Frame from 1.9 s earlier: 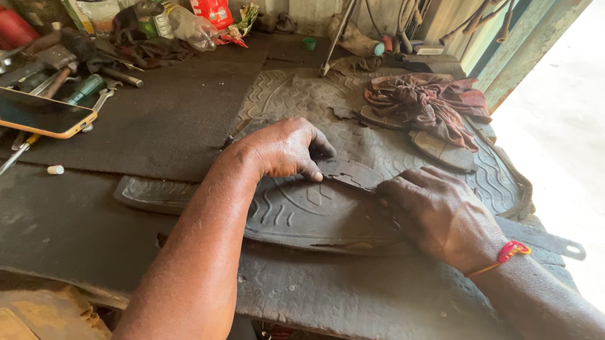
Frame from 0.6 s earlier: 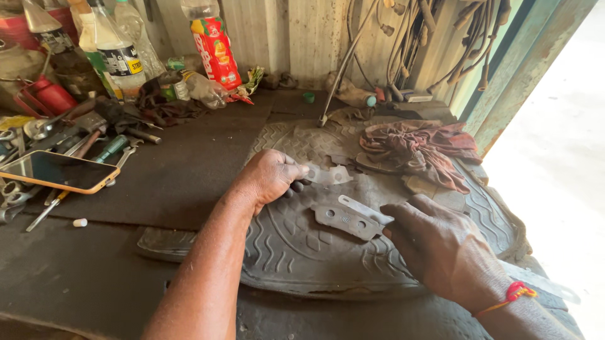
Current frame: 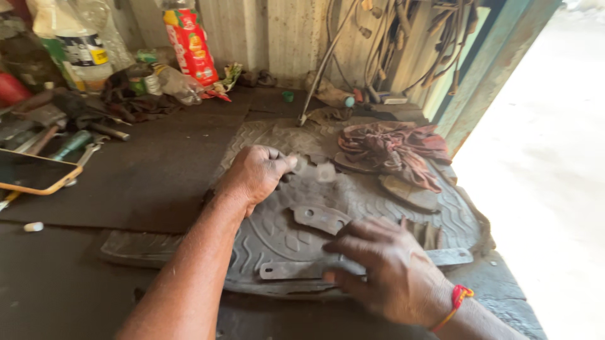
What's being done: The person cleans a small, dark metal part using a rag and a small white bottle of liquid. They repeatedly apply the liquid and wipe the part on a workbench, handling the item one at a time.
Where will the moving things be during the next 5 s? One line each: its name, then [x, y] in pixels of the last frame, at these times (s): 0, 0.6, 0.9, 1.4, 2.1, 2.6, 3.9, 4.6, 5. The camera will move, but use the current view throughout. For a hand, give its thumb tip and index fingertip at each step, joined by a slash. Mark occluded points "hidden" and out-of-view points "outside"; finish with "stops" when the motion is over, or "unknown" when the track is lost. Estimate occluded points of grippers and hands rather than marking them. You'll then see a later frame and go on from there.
thin dark metal brake pad shim: [312, 169] [300, 173] [298, 161] hidden hidden [339, 204] [333, 189] [335, 176] [333, 181]
wide steel hacksaw blade: [367, 263] [350, 264] stops
dirty red rag: [395, 149] [399, 147] [391, 153] [377, 155] [376, 161] [382, 158] [378, 171] [381, 176] [387, 170]
left hand: [294, 162]/[286, 176] [292, 152]/[287, 160] [294, 151]/[290, 162] [289, 145]/[307, 152] [324, 157]/[336, 184] [347, 194]/[356, 185] [338, 184]/[347, 180] [332, 182]/[337, 182] [328, 189]/[337, 192]
right hand: [331, 277]/[331, 253] [428, 144]/[434, 146] [335, 167]/[344, 159] [309, 188]/[299, 150] [334, 171]/[333, 141] [354, 144]/[356, 143] [355, 162]/[353, 153] [401, 134]/[388, 134] [342, 193]/[347, 177]

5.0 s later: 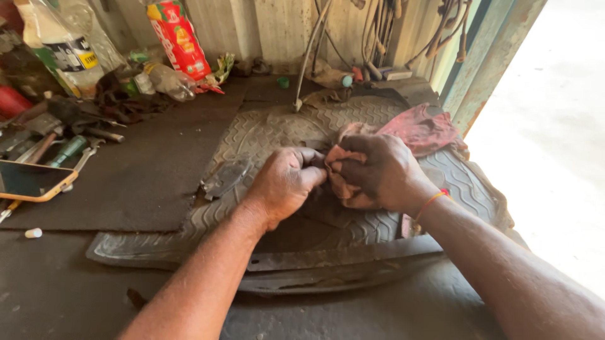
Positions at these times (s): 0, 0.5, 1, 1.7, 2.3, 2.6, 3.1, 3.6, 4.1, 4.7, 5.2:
thin dark metal brake pad shim: [330, 166] [329, 172] [319, 185] [302, 170] [313, 154] [289, 154] [305, 140] [268, 128] [302, 139] [299, 137] [302, 148]
dirty red rag: [388, 151] [390, 148] [380, 153] [372, 160] [391, 142] [386, 141] [389, 141] [397, 139] [394, 138] [395, 142] [403, 137]
left hand: [325, 174]/[335, 178] [326, 175]/[330, 179] [323, 178]/[328, 176] [311, 146]/[310, 152] [309, 145]/[320, 161] [281, 141]/[285, 150] [303, 141]/[307, 162] [271, 123]/[269, 136] [314, 149]/[315, 154] [303, 144]/[301, 148] [304, 151]/[302, 159]
right hand: [341, 178]/[345, 161] [356, 160]/[353, 141] [333, 178]/[331, 157] [377, 115]/[373, 122] [316, 164]/[311, 150] [300, 199]/[286, 166] [306, 171]/[306, 158] [336, 151]/[338, 148] [324, 156]/[330, 148] [326, 170]/[320, 157] [327, 159]/[335, 146]

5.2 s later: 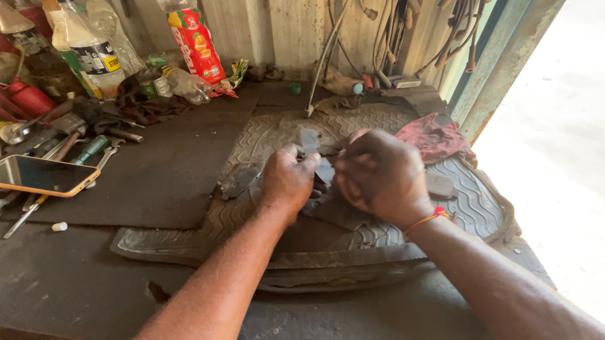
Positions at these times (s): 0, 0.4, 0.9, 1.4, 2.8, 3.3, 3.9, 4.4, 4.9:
thin dark metal brake pad shim: [315, 154] [301, 144] [339, 158] [342, 166] [322, 168] [338, 149] [318, 155] [331, 180] [338, 154]
dirty red rag: [414, 146] [401, 145] [398, 160] [398, 163] [398, 174] [400, 160] [388, 168] [390, 163] [402, 153]
left hand: [317, 157]/[315, 164] [304, 148]/[304, 153] [348, 171]/[342, 173] [344, 174]/[342, 175] [329, 178]/[337, 170] [319, 166]/[311, 121] [315, 158]/[314, 148] [340, 162]/[358, 156] [295, 123]/[346, 137]
right hand: [340, 165]/[348, 153] [332, 194]/[324, 183] [350, 169]/[350, 164] [347, 168]/[347, 172] [395, 148]/[393, 156] [353, 172]/[353, 179] [368, 150]/[369, 152] [357, 151]/[363, 146] [334, 189]/[363, 127]

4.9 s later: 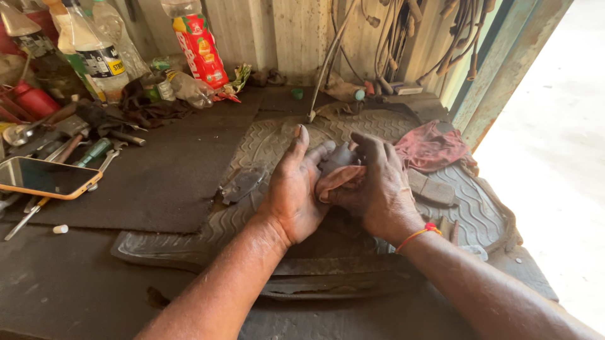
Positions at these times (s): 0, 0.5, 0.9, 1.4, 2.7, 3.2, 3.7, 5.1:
thin dark metal brake pad shim: [338, 159] [349, 156] [342, 170] hidden [340, 168] [337, 173] [334, 177] [312, 163]
dirty red rag: [402, 159] [406, 157] [395, 172] [408, 165] [391, 178] [396, 168] [405, 167] [387, 176]
left hand: [296, 128]/[346, 142] [297, 125]/[361, 143] [335, 184]/[329, 128] [336, 184]/[329, 126] [326, 178]/[319, 120] [324, 182]/[329, 123] [335, 188]/[333, 127] [322, 170]/[324, 160]
right hand: [334, 193]/[363, 132] [332, 190]/[370, 125] [370, 148]/[384, 141] [345, 159]/[360, 155] [386, 142]/[394, 145] [341, 168]/[345, 158] [349, 166]/[355, 157] [396, 143]/[396, 143]

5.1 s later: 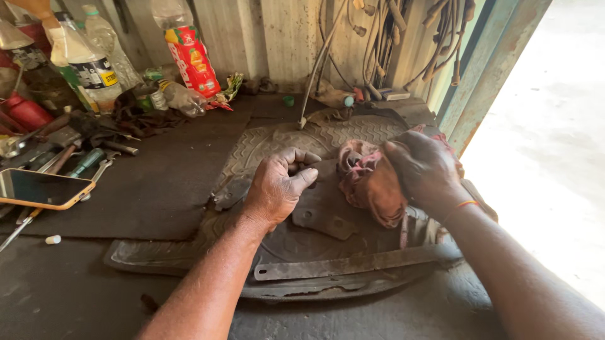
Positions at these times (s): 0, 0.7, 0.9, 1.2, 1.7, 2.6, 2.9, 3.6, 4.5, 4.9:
thin dark metal brake pad shim: [304, 168] [328, 170] [311, 168] [303, 168] [325, 170] [323, 173] [323, 168] [307, 168] [324, 155] [315, 154]
dirty red rag: [380, 179] [395, 172] [398, 169] [388, 173] [384, 175] [388, 173] [390, 173] [388, 175] [388, 170] [394, 167]
left hand: [315, 175]/[317, 165] [328, 171]/[324, 168] [314, 162]/[312, 159] [312, 158]/[309, 158] [330, 172]/[334, 166] [329, 172]/[328, 166] [327, 170]/[326, 169] [312, 159]/[312, 155] [323, 167]/[320, 162] [325, 165]/[325, 166]
right hand: [388, 146]/[388, 146] [343, 171]/[345, 169] [339, 189]/[347, 183] [351, 166]/[350, 171] [336, 173]/[340, 173] [333, 177]/[334, 177] [326, 187]/[331, 187] [347, 172]/[349, 173] [329, 187]/[337, 182] [351, 151]/[350, 164]

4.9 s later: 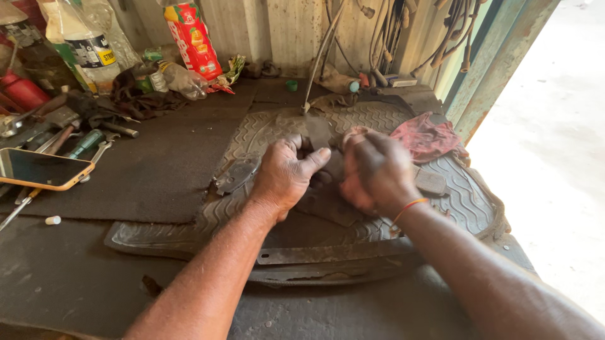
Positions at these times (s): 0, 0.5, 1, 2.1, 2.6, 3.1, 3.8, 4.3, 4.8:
thin dark metal brake pad shim: [319, 140] [310, 138] [302, 138] [329, 165] [327, 161] [328, 170] [309, 144] [315, 141] [303, 148]
dirty red rag: [397, 156] [387, 159] [392, 160] [393, 160] [388, 166] [386, 165] [389, 167] [392, 159] [390, 159]
left hand: [328, 152]/[328, 153] [321, 153]/[319, 152] [309, 142]/[305, 139] [328, 167]/[326, 156] [326, 164]/[328, 148] [332, 168]/[333, 158] [307, 146]/[302, 136] [320, 148]/[314, 136] [299, 137]/[298, 134]
right hand: [355, 138]/[352, 151] [342, 154]/[340, 156] [357, 138]/[354, 150] [346, 150]/[351, 157] [355, 151]/[349, 144] [343, 154]/[341, 151] [356, 151]/[352, 147] [334, 162]/[340, 167] [357, 157]/[351, 154]

